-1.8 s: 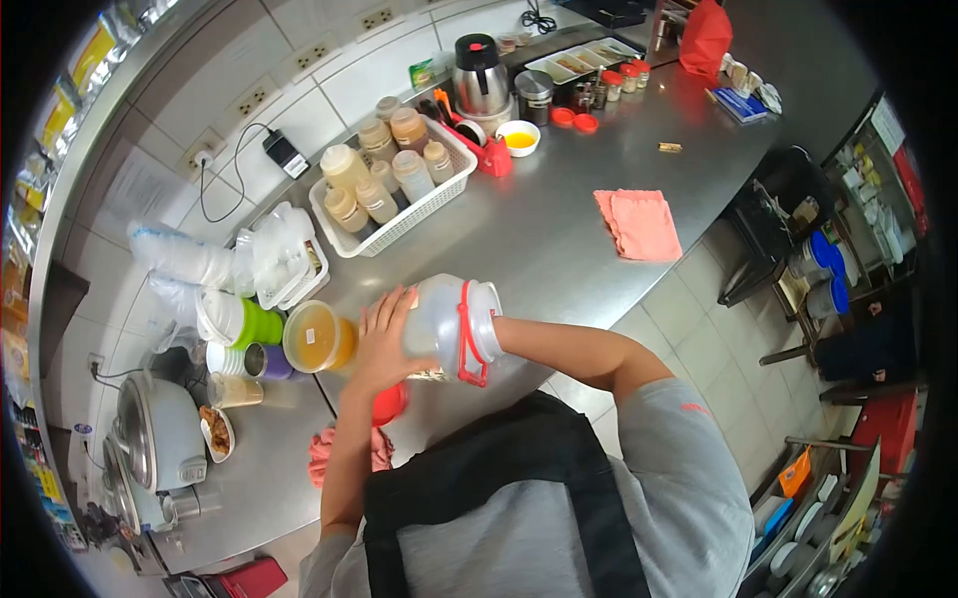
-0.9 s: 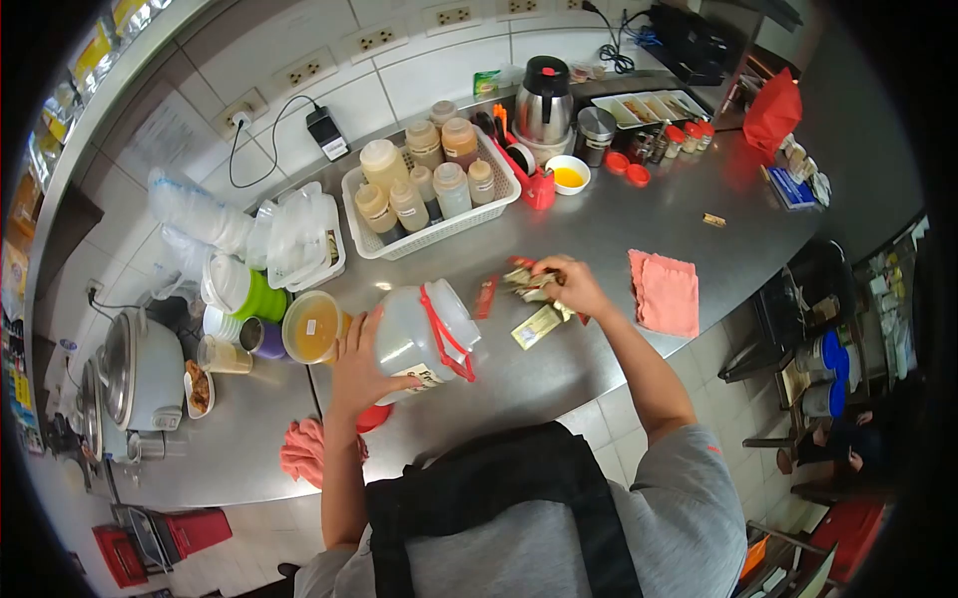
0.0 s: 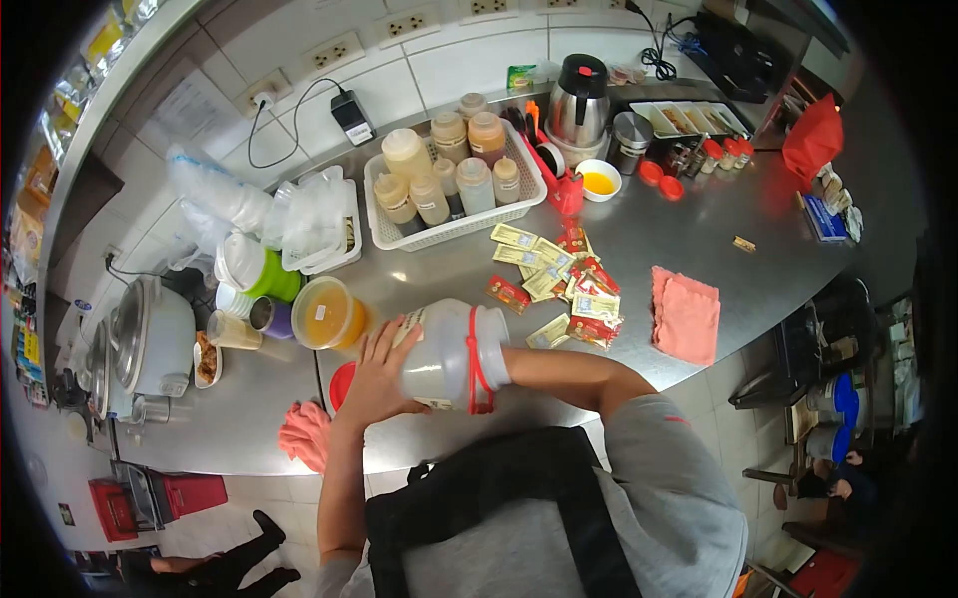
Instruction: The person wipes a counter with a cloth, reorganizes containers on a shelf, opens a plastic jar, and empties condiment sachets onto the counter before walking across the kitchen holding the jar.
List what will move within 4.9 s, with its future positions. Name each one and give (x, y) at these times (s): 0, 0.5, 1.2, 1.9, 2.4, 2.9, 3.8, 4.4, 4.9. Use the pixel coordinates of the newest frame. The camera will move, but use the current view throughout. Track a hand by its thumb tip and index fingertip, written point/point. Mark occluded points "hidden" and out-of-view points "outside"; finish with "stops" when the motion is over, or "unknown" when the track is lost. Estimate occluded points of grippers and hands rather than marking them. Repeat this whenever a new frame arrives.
translucent plastic jar with red handle: (445, 356) (449, 355) (457, 347) (434, 338) (415, 358) (378, 366) (449, 373) (450, 355) (381, 348)
handful of red and yellow sachets: hidden hidden hidden (557, 295) (551, 275) (568, 292) (568, 292) (568, 292) hidden
handful of red and yellow sachets: hidden hidden hidden hidden hidden (401, 348) hidden hidden (560, 266)
left hand: (426, 413)/(421, 331) (432, 412)/(422, 333) (439, 407)/(424, 329) (425, 401)/(394, 324) (423, 427)/(346, 367) (377, 415)/(284, 393) (355, 399)/(387, 364) (372, 374)/(379, 354) (305, 388)/(329, 359)
right hand: (440, 390)/(414, 362) (454, 391)/(421, 360) (471, 346)/(466, 332) (550, 304)/(561, 268) (551, 293)/(564, 244) (441, 360)/(428, 292) (437, 407)/(412, 380) (468, 354)/(461, 339) (556, 292)/(559, 262)

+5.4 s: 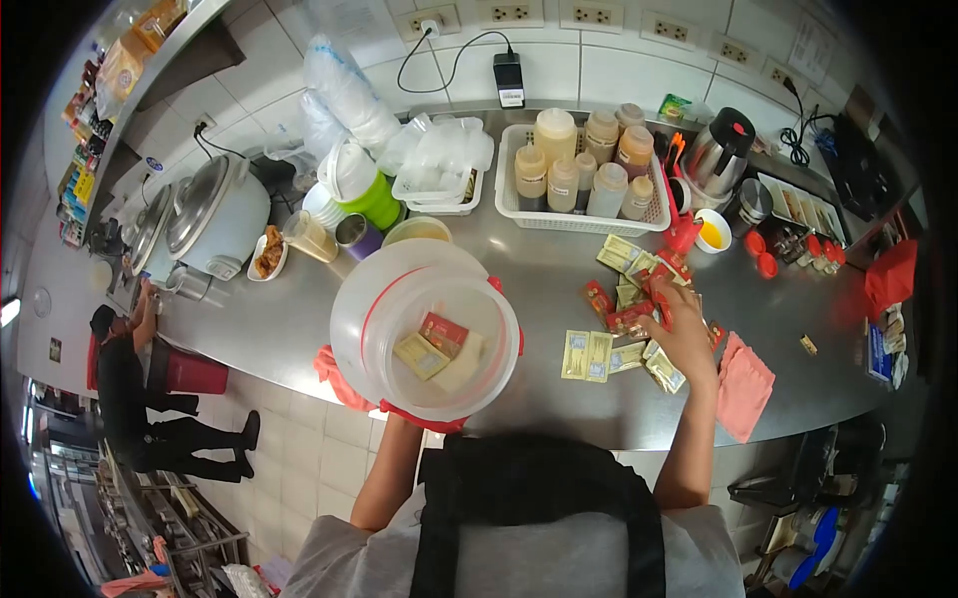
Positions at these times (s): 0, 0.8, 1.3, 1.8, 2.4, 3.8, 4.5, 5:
translucent plastic jar with red handle: (425, 332) (518, 369) (494, 333) (385, 319) (401, 342) (238, 534) (189, 529) (175, 529)
red jar lid: (413, 339) (413, 339) (413, 339) hidden hidden (255, 488) (193, 511) (172, 513)
small bunch of red and yellow sachets: (431, 345) hidden hidden (701, 294) hidden hidden hidden hidden
left hand: (376, 337)/(410, 310) (423, 360)/(460, 342) (410, 337)/(426, 323) (354, 344)/(387, 320) (369, 355)/(399, 326) (239, 579)/(252, 557) (202, 558)/(209, 557) (184, 537)/(173, 538)
right hand: (646, 326)/(658, 283) (526, 396)/(517, 375) (549, 373)/(543, 350) (697, 318)/(708, 286) (607, 323)/(633, 280) (240, 479)/(233, 470) (189, 510)/(193, 512) (167, 517)/(175, 519)

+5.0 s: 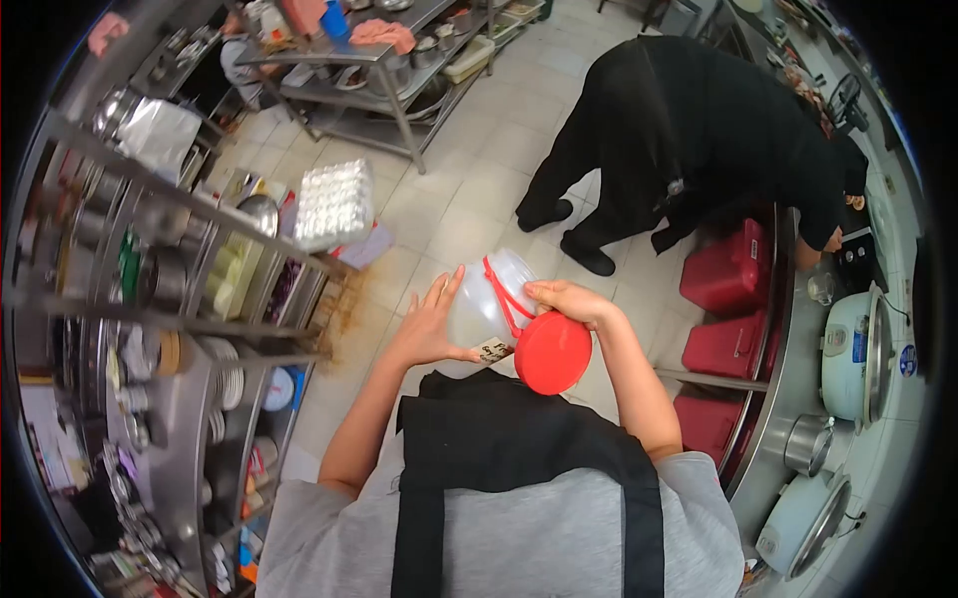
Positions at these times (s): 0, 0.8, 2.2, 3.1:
translucent plastic jar with red handle: (494, 306) (492, 31) outside outside
red jar lid: (552, 353) (554, 5) outside outside
left hand: (478, 359)/(459, 269) (468, 24)/(461, 27) outside outside
right hand: (529, 286)/(520, 302) outside outside outside/(745, 5)

